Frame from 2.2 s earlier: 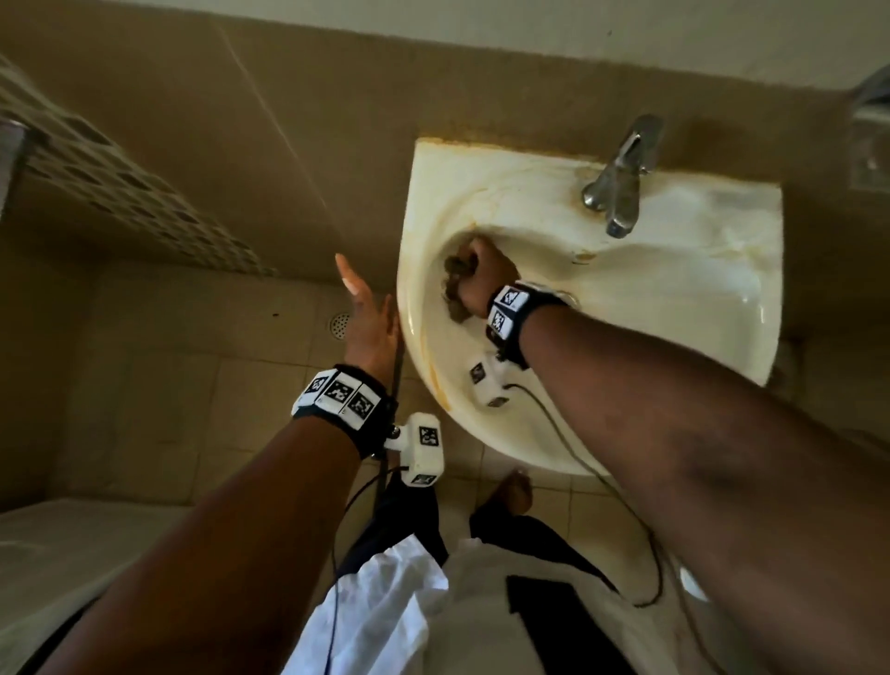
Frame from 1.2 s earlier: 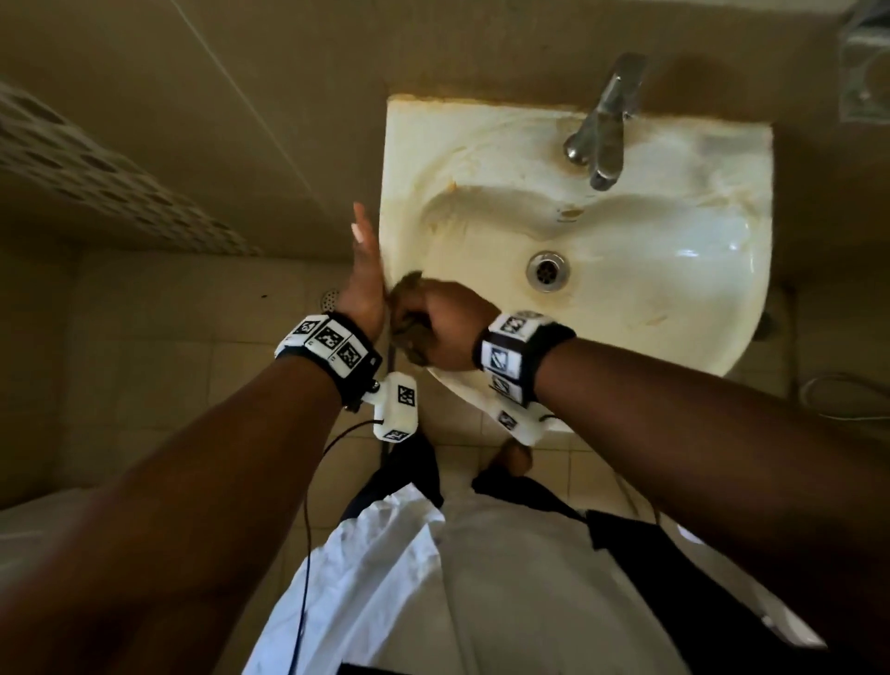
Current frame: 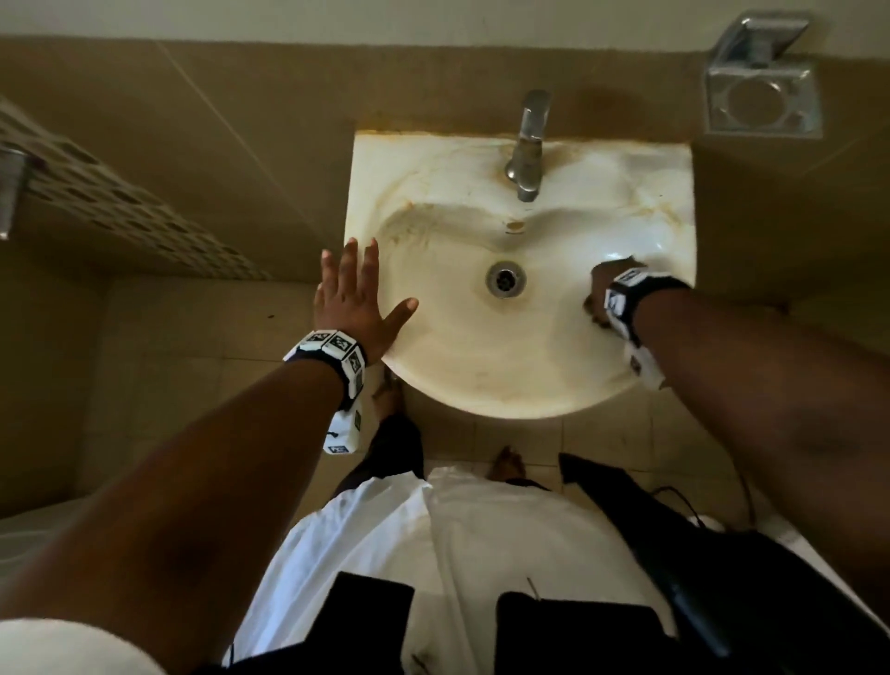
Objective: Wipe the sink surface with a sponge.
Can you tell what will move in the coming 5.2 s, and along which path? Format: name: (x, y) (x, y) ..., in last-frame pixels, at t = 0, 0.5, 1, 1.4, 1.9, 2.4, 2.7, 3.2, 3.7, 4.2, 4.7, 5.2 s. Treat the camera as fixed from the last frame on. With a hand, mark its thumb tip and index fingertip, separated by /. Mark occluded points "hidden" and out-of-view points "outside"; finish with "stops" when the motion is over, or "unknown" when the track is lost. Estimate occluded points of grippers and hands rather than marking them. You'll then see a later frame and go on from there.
worn dark green scrub sponge: (598, 299) (417, 246) (468, 184) (359, 233) (331, 220) (346, 170) (381, 339) (464, 176) (633, 190) (595, 154) (652, 234) (599, 349)
left hand: (413, 301)/(369, 243) (362, 236)/(360, 207) (347, 230)/(360, 205) (332, 214)/(337, 173) (317, 169)/(315, 141) (326, 180)/(326, 160) (335, 205)/(329, 185) (399, 270)/(353, 211) (410, 265)/(355, 210) (431, 279)/(366, 238) (457, 307)/(399, 261) (465, 313)/(407, 264)
right hand: (601, 305)/(602, 299) (422, 233)/(438, 231) (463, 180)/(457, 175) (371, 240)/(348, 244) (327, 228)/(323, 217) (330, 216)/(327, 198) (404, 371)/(389, 369) (458, 211)/(452, 183) (610, 229)/(613, 199) (589, 184)/(578, 161) (678, 246)/(646, 251) (612, 363)/(593, 363)

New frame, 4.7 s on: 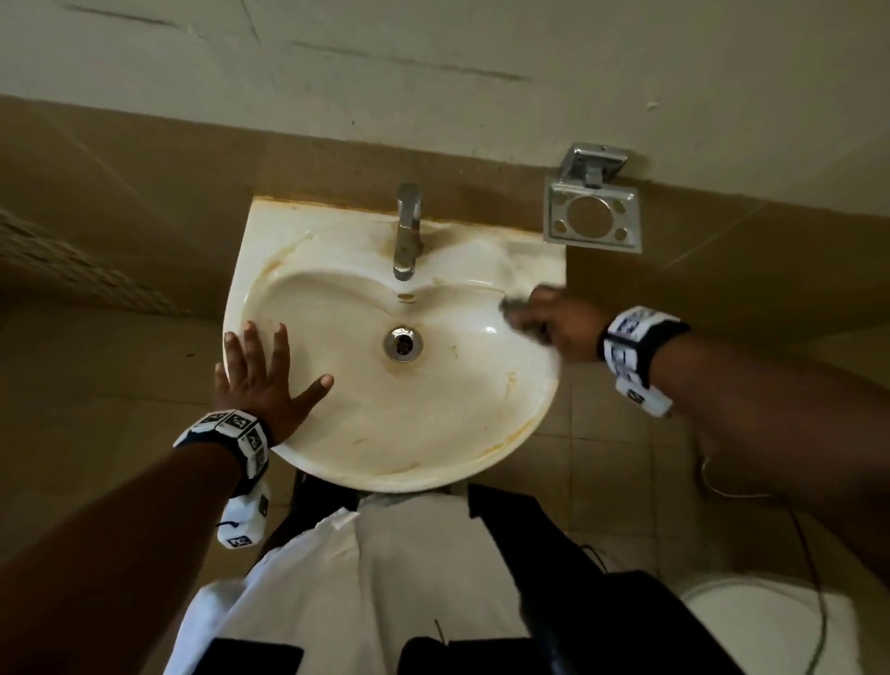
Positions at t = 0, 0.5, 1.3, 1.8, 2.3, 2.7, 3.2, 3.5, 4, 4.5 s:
worn dark green scrub sponge: (520, 315) (473, 421) (295, 438) (342, 449) (284, 456) (206, 328) (233, 246) (315, 399) (358, 325) (478, 330)
left hand: (327, 376)/(278, 325) (332, 384)/(287, 328) (296, 370)/(278, 325) (228, 355)/(238, 306) (192, 322)/(214, 276) (148, 278)/(175, 246) (175, 274)/(204, 257) (250, 324)/(243, 270) (284, 331)/(277, 278) (280, 334)/(280, 279)
right hand: (543, 327)/(515, 331) (482, 436)/(468, 434) (287, 439)/(286, 441) (333, 448)/(354, 455) (285, 449)/(284, 446) (200, 336)/(209, 335) (218, 273)/(213, 261) (315, 397)/(316, 380) (362, 321)/(359, 324) (470, 353)/(476, 345)

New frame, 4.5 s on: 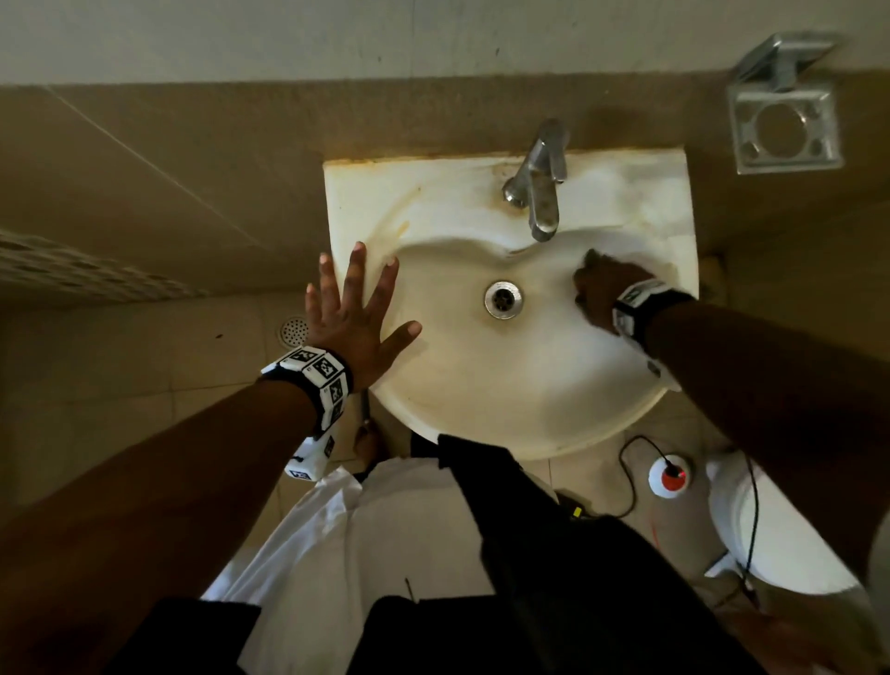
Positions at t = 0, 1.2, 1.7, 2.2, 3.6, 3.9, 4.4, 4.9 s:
worn dark green scrub sponge: (588, 271) (464, 394) (610, 368) (682, 347) (703, 188) (691, 213) (687, 251) (577, 446)
left hand: (419, 326)/(391, 262) (466, 441)/(429, 329) (568, 479)/(559, 348) (632, 428)/(627, 343) (697, 265)/(695, 231) (692, 269)/(701, 222) (670, 351)/(702, 272) (485, 495)/(478, 424)
right hand: (585, 299)/(584, 287) (464, 412)/(460, 397) (608, 393)/(603, 367) (671, 374)/(666, 349) (699, 184)/(693, 198) (691, 208)/(689, 203) (686, 240)/(685, 232) (580, 438)/(595, 448)

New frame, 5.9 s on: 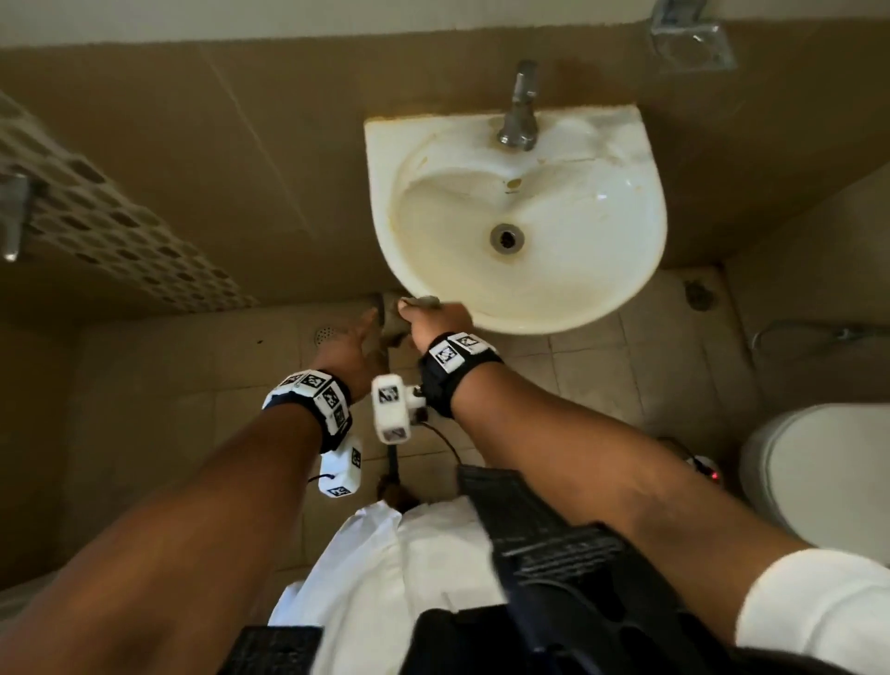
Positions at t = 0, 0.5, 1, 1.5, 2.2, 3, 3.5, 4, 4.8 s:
worn dark green scrub sponge: (399, 315) (445, 340) (356, 190) (371, 165) (397, 131) (475, 211) (531, 309) (533, 302) (533, 275)
left hand: (380, 347)/(372, 306) (402, 352)/(387, 332) (402, 319)/(385, 302) (372, 234)/(367, 232) (399, 242)/(383, 247) (414, 256)/(403, 256) (436, 260)/(401, 261) (493, 311)/(447, 265) (476, 256)/(394, 212)
right hand: (402, 295)/(419, 304) (471, 337)/(483, 327) (368, 198)/(366, 195) (385, 164)/(354, 159) (420, 145)/(393, 119) (494, 214)/(479, 213) (526, 307)/(510, 309) (536, 307)/(547, 307) (541, 276)/(529, 269)

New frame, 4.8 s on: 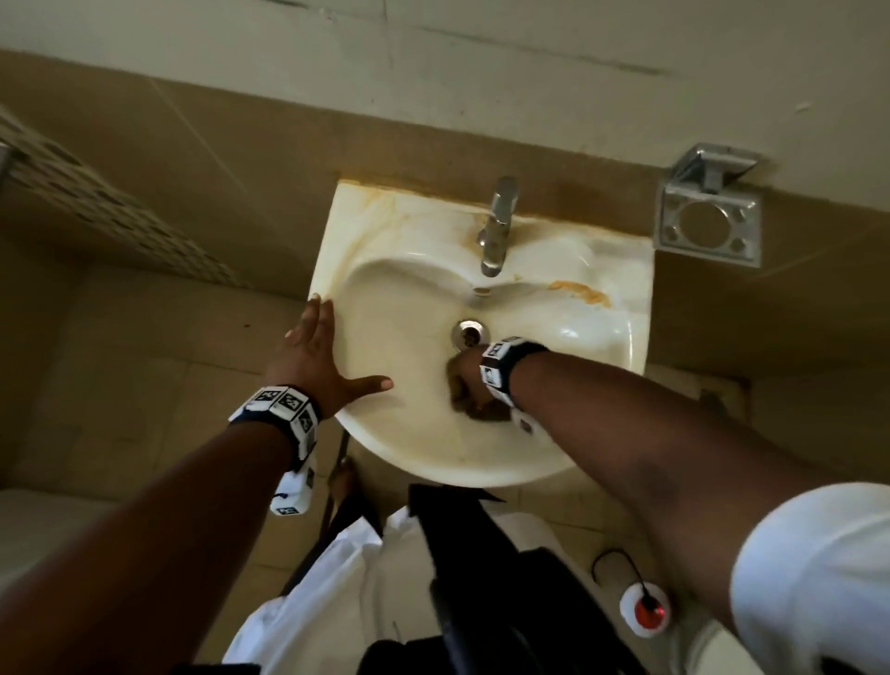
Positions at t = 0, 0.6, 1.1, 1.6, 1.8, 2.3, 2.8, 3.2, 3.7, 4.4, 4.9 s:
worn dark green scrub sponge: (470, 398) (354, 323) (388, 216) (453, 224) (371, 238) (402, 280) (365, 392) (514, 417) (616, 314) (529, 316) (453, 290)
left hand: (390, 380)/(324, 299) (348, 388)/(329, 278) (329, 337)/(318, 264) (314, 331)/(304, 264) (308, 325)/(301, 262) (307, 323)/(313, 264) (337, 359)/(338, 291) (406, 381)/(406, 332) (412, 368)/(391, 311) (409, 359)/(379, 302) (366, 355)/(345, 296)
right hand: (477, 404)/(472, 387) (349, 314)/(359, 307) (373, 230)/(388, 213) (441, 246)/(452, 216) (366, 250)/(377, 230) (397, 270)/(409, 270) (365, 400)/(361, 388) (505, 432)/(513, 427) (616, 325)/(622, 306) (521, 326)/(524, 316) (451, 293)/(466, 274)

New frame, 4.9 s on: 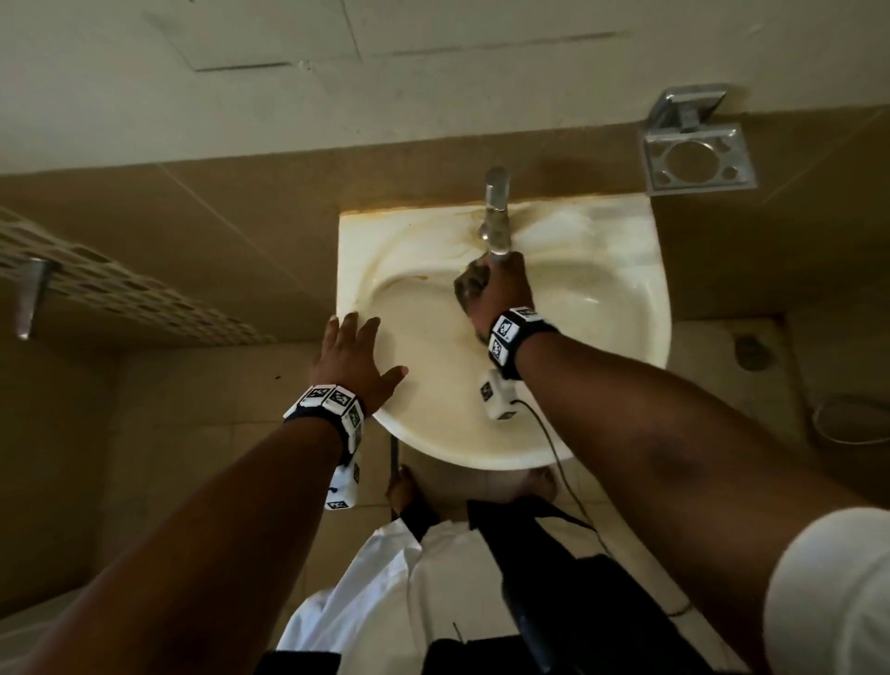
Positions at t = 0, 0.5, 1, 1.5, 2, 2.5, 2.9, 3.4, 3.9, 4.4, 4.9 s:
worn dark green scrub sponge: (469, 287) (413, 254) (379, 261) (398, 293) (379, 298) (396, 302) (352, 383) (560, 378) (517, 353) (643, 307) (692, 208)
left hand: (402, 366)/(370, 316) (372, 345)/(345, 298) (360, 331)/(343, 292) (339, 324)/(326, 290) (339, 333)/(324, 298) (337, 331)/(336, 290) (316, 340)/(311, 282) (375, 340)/(376, 300) (522, 367)/(515, 328) (634, 309)/(605, 301) (682, 184)/(663, 192)
right hand: (467, 289)/(478, 268) (424, 268)/(436, 245) (382, 290)/(396, 254) (401, 304)/(414, 287) (375, 323)/(374, 307) (388, 310)/(398, 289) (364, 396)/(360, 373) (557, 375)/(563, 366) (515, 339)/(527, 335) (671, 265)/(670, 274) (730, 186)/(735, 164)

